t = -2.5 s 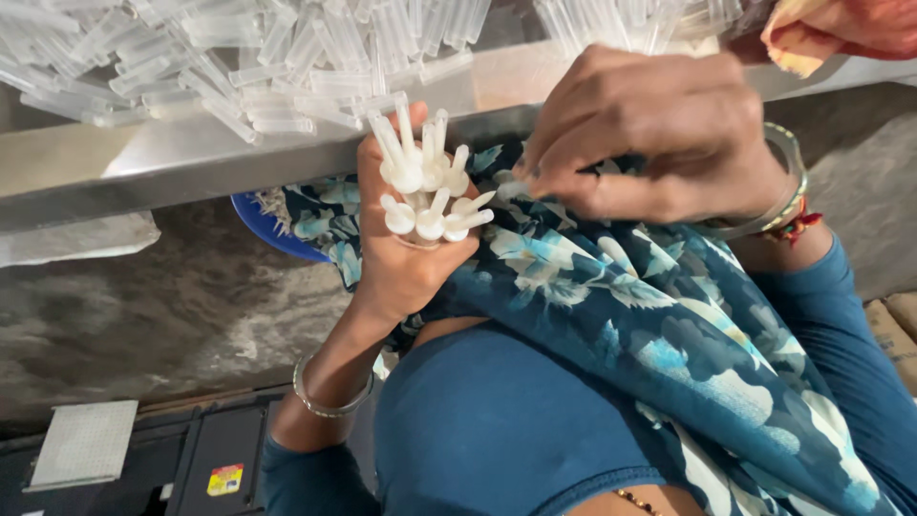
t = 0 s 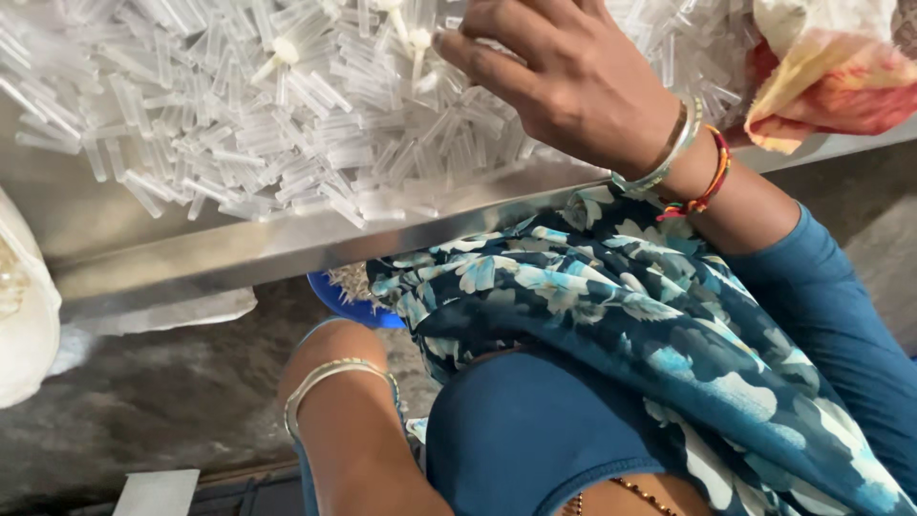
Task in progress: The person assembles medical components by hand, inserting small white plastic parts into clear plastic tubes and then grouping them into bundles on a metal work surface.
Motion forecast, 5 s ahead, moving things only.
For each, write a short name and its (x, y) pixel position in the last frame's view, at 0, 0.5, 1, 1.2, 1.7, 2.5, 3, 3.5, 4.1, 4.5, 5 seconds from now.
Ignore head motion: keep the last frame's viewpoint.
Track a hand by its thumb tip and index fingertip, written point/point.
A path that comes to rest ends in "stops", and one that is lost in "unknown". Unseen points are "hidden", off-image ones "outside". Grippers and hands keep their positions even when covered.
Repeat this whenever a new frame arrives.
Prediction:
bunch of white plastic droppers: hidden hidden hidden outside (330, 63) outside outside outside outside outside outside
left hand: (399, 287)/(362, 262) (387, 84)/(413, 66) (419, 35)/(439, 7) (426, 38)/outside (392, 29)/(380, 21) outside outside outside outside outside outside
right hand: (500, 68)/(440, 35) (491, 88)/(462, 50) outside (560, 13)/outside (512, 66)/(524, 21) outside outside outside outside outside (653, 17)/outside

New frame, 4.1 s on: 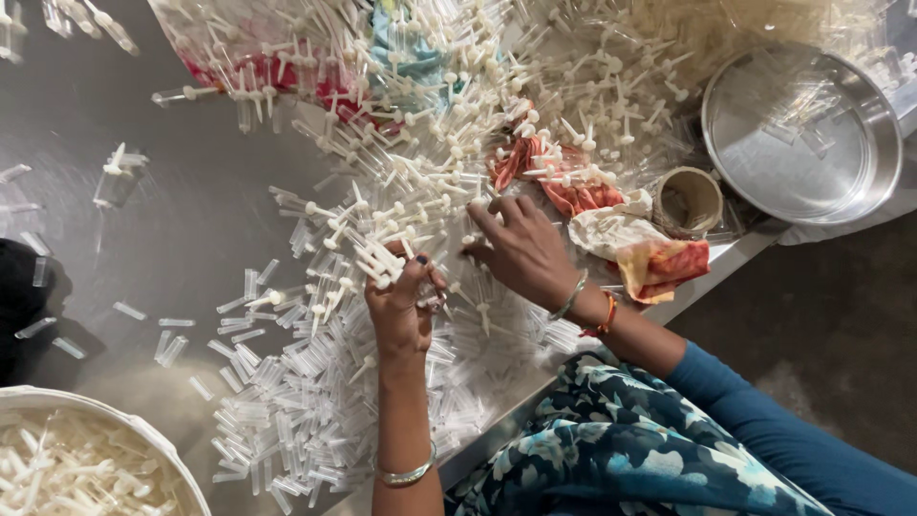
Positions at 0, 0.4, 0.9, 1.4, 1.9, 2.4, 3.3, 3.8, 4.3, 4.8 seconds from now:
bunch of white plastic droppers: (387, 265) (379, 263) (397, 261) (452, 263) (394, 250) (413, 248) (485, 237) (412, 237) (335, 252) (335, 249)
left hand: (419, 261)/(404, 243) (408, 260)/(392, 234) (428, 265)/(417, 243) (472, 272)/(474, 241) (418, 259)/(404, 229) (467, 274)/(433, 227) (464, 246)/(465, 216) (451, 238)/(420, 218) (369, 249)/(348, 229) (369, 248)/(347, 229)
right hand: (465, 256)/(467, 211) (477, 260)/(464, 228) (501, 272)/(479, 253) (493, 267)/(475, 224) (509, 210)/(508, 196) (511, 222)/(512, 203) (524, 206)/(526, 189) (468, 254)/(455, 218) (476, 173)/(470, 148) (484, 164)/(471, 143)

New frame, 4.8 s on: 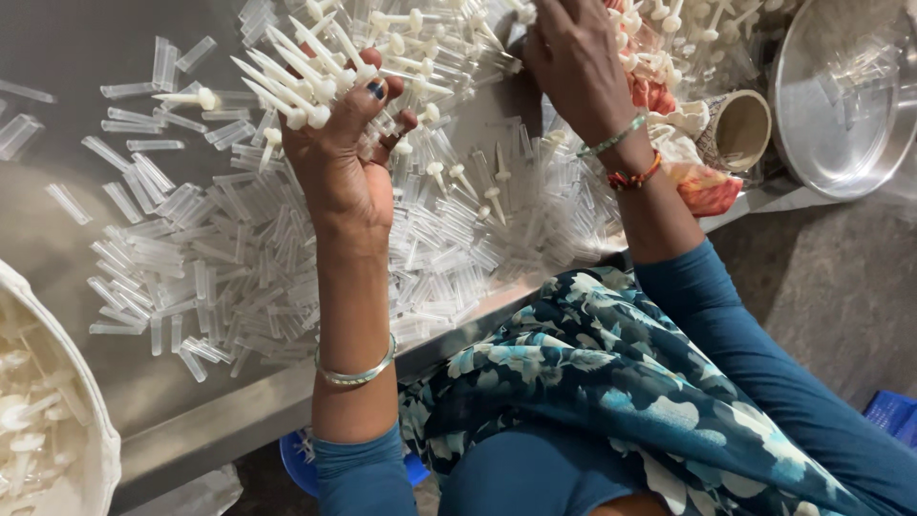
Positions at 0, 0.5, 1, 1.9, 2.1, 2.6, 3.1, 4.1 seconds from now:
bunch of white plastic droppers: (315, 79) (290, 85) (274, 88) (440, 116) (411, 95) (437, 79) (430, 92) (396, 88)
left hand: (372, 95)/(337, 54) (349, 90)/(310, 47) (330, 88)/(281, 47) (400, 144)/(386, 79) (425, 128)/(378, 58) (475, 125)/(433, 55) (495, 146)/(430, 57) (444, 119)/(423, 57)
right hand: (531, 32)/outside (514, 77)/(509, 45) (454, 88)/(437, 26) (491, 126)/(471, 77) (493, 119)/(492, 74) (475, 113)/(491, 61) (482, 130)/(481, 44) (443, 179)/(454, 84)

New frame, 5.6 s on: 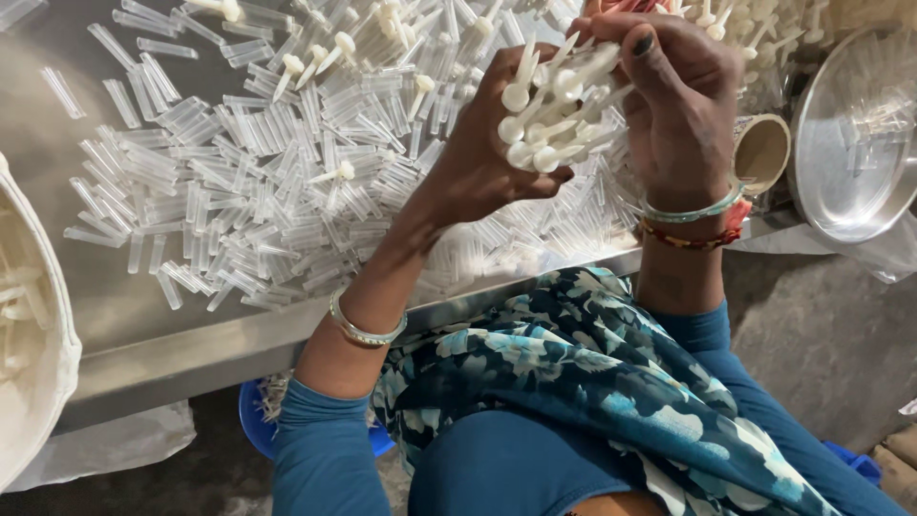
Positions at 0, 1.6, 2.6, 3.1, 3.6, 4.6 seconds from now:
bunch of white plastic droppers: (556, 112) hidden (449, 222) (484, 279) (498, 336) (507, 338)
right hand: (656, 31)/(609, 24) (417, 230)/(373, 208) (528, 291)/(536, 226) (529, 313)/(546, 288) (573, 212)/(555, 204) (578, 305)/(578, 288)

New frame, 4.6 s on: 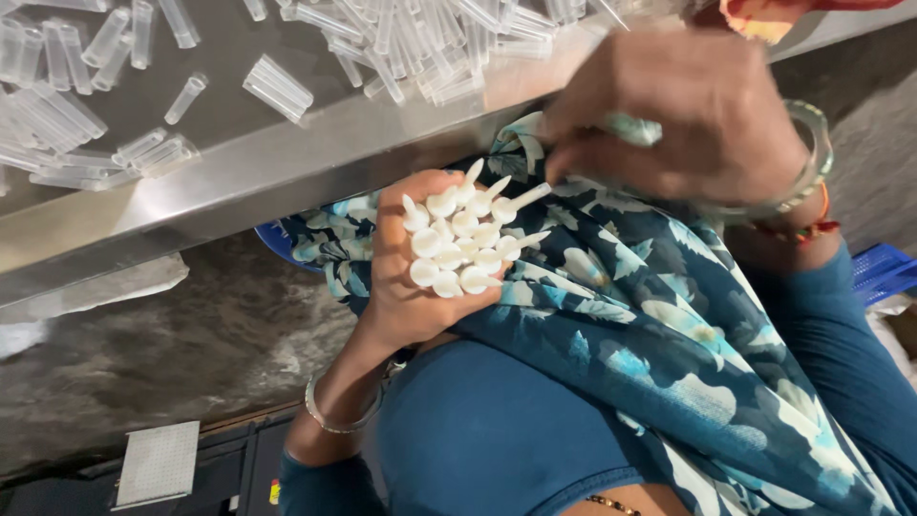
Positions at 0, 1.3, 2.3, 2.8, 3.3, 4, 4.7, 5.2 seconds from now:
bunch of white plastic droppers: (461, 238) (483, 259) (467, 243) (490, 254) (470, 238) (505, 250) (490, 236) (510, 258)
clear plastic tube: (532, 195) hidden (538, 202) (553, 218) (537, 207) (544, 201) (551, 196) (548, 191)
clear plastic tube: hidden hidden (504, 163) (508, 200) (497, 176) hidden hidden hidden
left hand: (503, 286)/(449, 181) (509, 289)/(483, 203) (503, 286)/(470, 204) (512, 292)/(478, 184) (499, 287)/(466, 184) (528, 274)/(497, 195) (515, 284)/(486, 179) (525, 276)/(498, 179)
right hand: (572, 198)/(575, 169) (533, 218)/(549, 179) (559, 160)/(548, 143) (537, 204)/(517, 183) unknown

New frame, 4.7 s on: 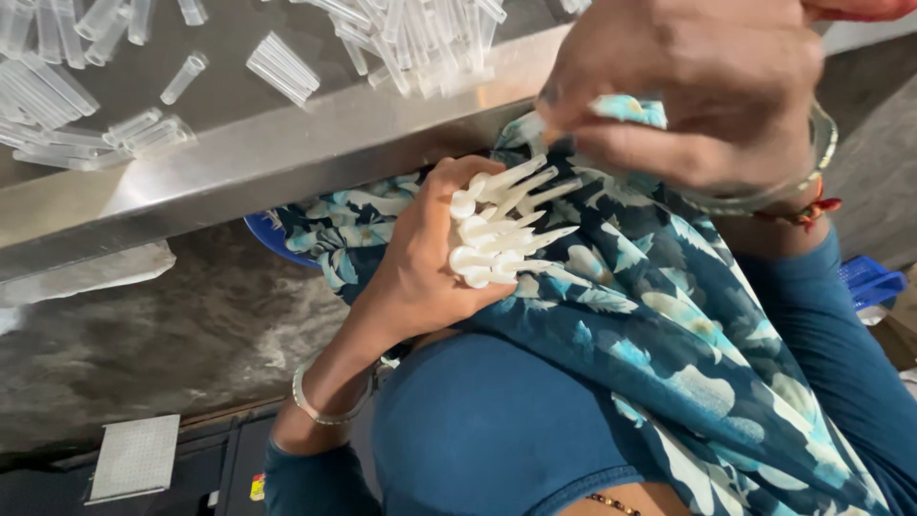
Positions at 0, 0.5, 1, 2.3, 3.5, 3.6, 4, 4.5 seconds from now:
bunch of white plastic droppers: (496, 229) (514, 253) (480, 209) (472, 204) (466, 197) (461, 200) (466, 213) (492, 238)
clear plastic tube: (559, 191) (556, 186) (553, 181) (545, 173) (542, 166) (537, 169) (544, 176) hidden
left hand: (518, 279)/(495, 171) (528, 272)/(506, 172) (510, 268)/(486, 165) (503, 261)/(478, 163) (501, 258)/(465, 153) (499, 257)/(455, 140) (503, 262)/(466, 152) (517, 277)/(495, 175)
right hand: (586, 73)/(563, 56) (510, 226)/(512, 196) (571, 49)/(565, 25) (566, 61)/(547, 45) unknown

